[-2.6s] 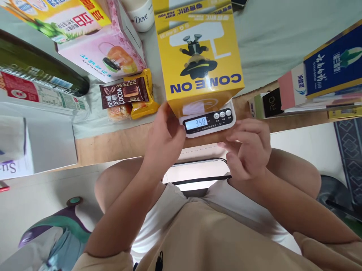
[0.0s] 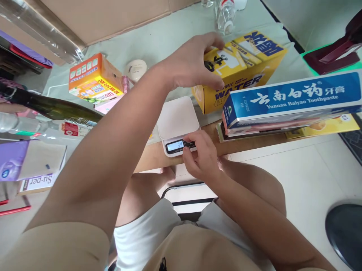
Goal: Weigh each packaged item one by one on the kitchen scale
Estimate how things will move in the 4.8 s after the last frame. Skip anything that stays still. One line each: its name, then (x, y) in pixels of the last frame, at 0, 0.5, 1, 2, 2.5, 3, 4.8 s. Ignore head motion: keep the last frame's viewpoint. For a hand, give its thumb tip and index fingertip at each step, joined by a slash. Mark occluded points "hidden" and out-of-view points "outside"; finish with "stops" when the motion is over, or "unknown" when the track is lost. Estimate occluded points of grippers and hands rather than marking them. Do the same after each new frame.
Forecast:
yellow COME ON box: (240, 69) (241, 82) (233, 86) (236, 94) stops
brown cocoa packet: (121, 130) (121, 130) (121, 130) (121, 130) (121, 130) (121, 132) (167, 124)
left hand: (215, 86)/(223, 49) (217, 104)/(235, 74) (214, 71)/(210, 64) (204, 69)/(209, 67) (89, 125)/(90, 127) (96, 128)/(99, 125) unknown
right hand: (187, 148)/(183, 144) (237, 162)/(231, 165) (273, 153)/(307, 124) unknown

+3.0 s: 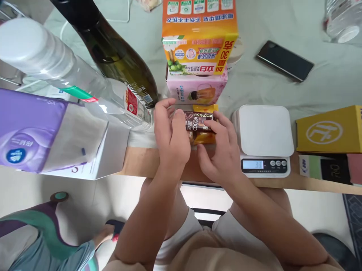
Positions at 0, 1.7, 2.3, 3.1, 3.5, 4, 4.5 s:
brown cocoa packet: (199, 122) (266, 133) (272, 132) (313, 149) (310, 147) (324, 154) (324, 154)
clear-wrapped pastry snack: (194, 128) (194, 128) (194, 128) (194, 128) (194, 128) (202, 114) (192, 116)
right hand: (200, 145)/(201, 123) (285, 148)/(288, 132) (269, 155)/(265, 140) (282, 165)/(294, 148) (270, 166)/(288, 147) (262, 171)/(271, 155) (258, 168)/(261, 157)

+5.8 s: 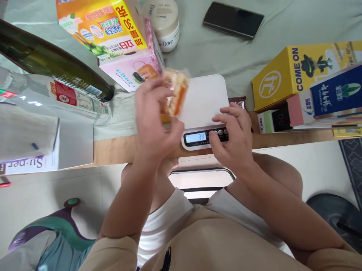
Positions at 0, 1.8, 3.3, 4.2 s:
clear-wrapped pastry snack: (175, 92) (249, 106) (239, 109) (239, 109)
yellow soap packet: (165, 117) (165, 117) (165, 117) (153, 92)
left hand: (173, 121)/(169, 91) (238, 127)/(242, 118) (152, 97)/(151, 96) (162, 105)/(145, 85)
right hand: (212, 131)/(213, 122) (245, 117)/(255, 97) (226, 134)/(238, 113) (222, 130)/(227, 116)

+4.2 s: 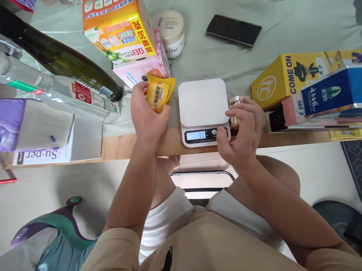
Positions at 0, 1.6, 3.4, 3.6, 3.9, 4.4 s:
yellow soap packet: (159, 93) (209, 110) (264, 92) (261, 94) (259, 101) (259, 101)
left hand: (166, 105)/(152, 86) (202, 124)/(202, 103) (272, 107)/(279, 118) (267, 110)/(271, 120) (232, 105)/(252, 109) (163, 93)/(168, 91)

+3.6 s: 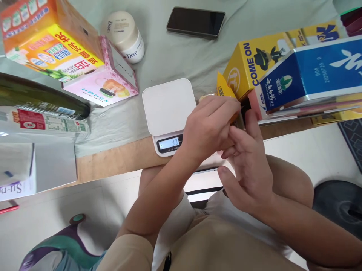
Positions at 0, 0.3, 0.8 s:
yellow soap packet: (226, 92) (227, 100) (227, 100)
left hand: (228, 112)/(236, 122) (191, 112)/(209, 116) (119, 108)/(119, 107)
right hand: (217, 167)/(226, 128) (219, 164)/(218, 150) (177, 149)/(163, 143)

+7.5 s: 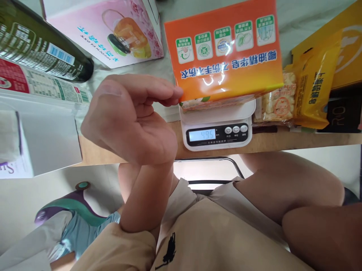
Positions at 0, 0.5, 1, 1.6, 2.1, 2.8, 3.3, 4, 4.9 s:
orange laundry soap pack: (225, 56) (225, 56) (217, 65) (185, 62) outside outside outside (305, 0) (305, 0)
pink cartoon box: (110, 30) (110, 30) (110, 30) (110, 30) (110, 30) (110, 30) (110, 30) (110, 30) (125, 17)

